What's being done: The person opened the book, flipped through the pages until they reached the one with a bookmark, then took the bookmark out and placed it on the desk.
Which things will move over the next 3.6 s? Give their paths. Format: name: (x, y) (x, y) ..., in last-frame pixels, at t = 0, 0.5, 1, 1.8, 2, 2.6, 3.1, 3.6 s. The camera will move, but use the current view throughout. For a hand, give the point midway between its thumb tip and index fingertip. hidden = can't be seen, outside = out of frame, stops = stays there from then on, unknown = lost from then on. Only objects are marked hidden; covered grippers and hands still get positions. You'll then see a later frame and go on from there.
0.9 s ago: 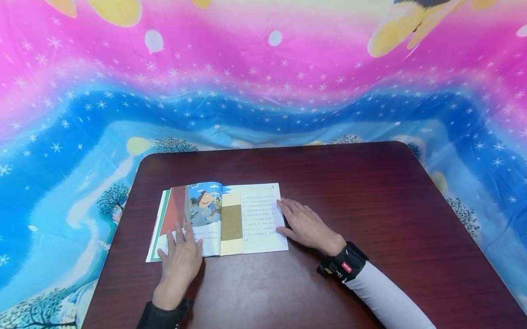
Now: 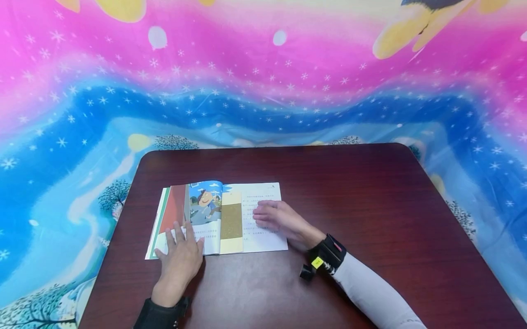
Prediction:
cream and olive-brown bookmark: (231, 220) (231, 220) (230, 220) (234, 220) (243, 218) (294, 213) (312, 215) (310, 217)
right hand: (261, 208) (251, 206) (241, 212) (240, 216) (250, 214) (300, 208) (319, 211) (326, 209)

